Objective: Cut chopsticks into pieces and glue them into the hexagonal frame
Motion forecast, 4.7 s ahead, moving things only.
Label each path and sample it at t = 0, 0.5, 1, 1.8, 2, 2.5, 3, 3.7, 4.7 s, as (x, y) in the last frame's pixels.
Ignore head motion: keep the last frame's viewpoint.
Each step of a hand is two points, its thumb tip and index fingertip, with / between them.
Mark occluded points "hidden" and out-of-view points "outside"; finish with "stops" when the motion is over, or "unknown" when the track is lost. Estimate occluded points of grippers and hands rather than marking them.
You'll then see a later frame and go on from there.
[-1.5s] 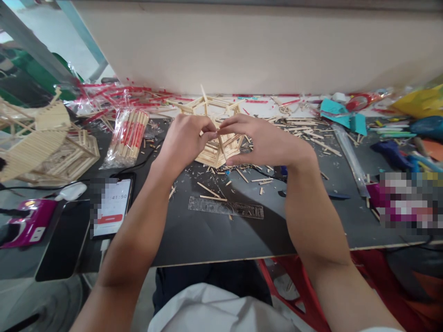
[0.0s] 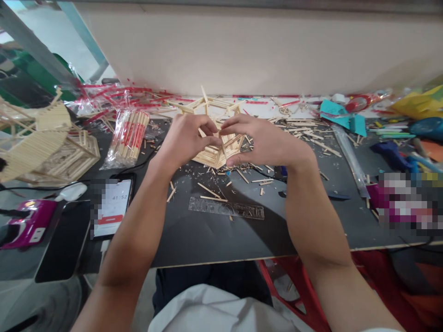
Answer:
hexagonal chopstick frame: (217, 135) (217, 135) (217, 135) (217, 135) (217, 135) (217, 135) (217, 135) (212, 134) (206, 139)
short chopstick piece: (223, 148) (224, 149) (224, 150) (224, 151) (224, 151) (223, 156) (221, 154) (220, 144) (232, 137)
left hand: (219, 138)/(217, 135) (220, 147)/(221, 138) (218, 142)/(226, 146) (222, 150)/(227, 148) (220, 156)/(227, 151) (222, 161)/(228, 136) (217, 162)/(227, 137) (218, 163)/(213, 156) (202, 157)/(192, 164)
right hand: (224, 167)/(215, 140) (227, 169)/(215, 135) (227, 161)/(217, 139) (228, 161)/(219, 141) (231, 156)/(223, 135) (228, 170)/(228, 135) (231, 172)/(230, 152) (261, 207)/(259, 199) (258, 204)/(261, 201)

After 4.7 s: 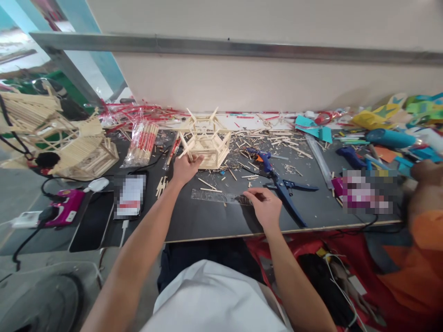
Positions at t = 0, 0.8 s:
left hand: (202, 157)/(194, 163) (184, 154)/(183, 148)

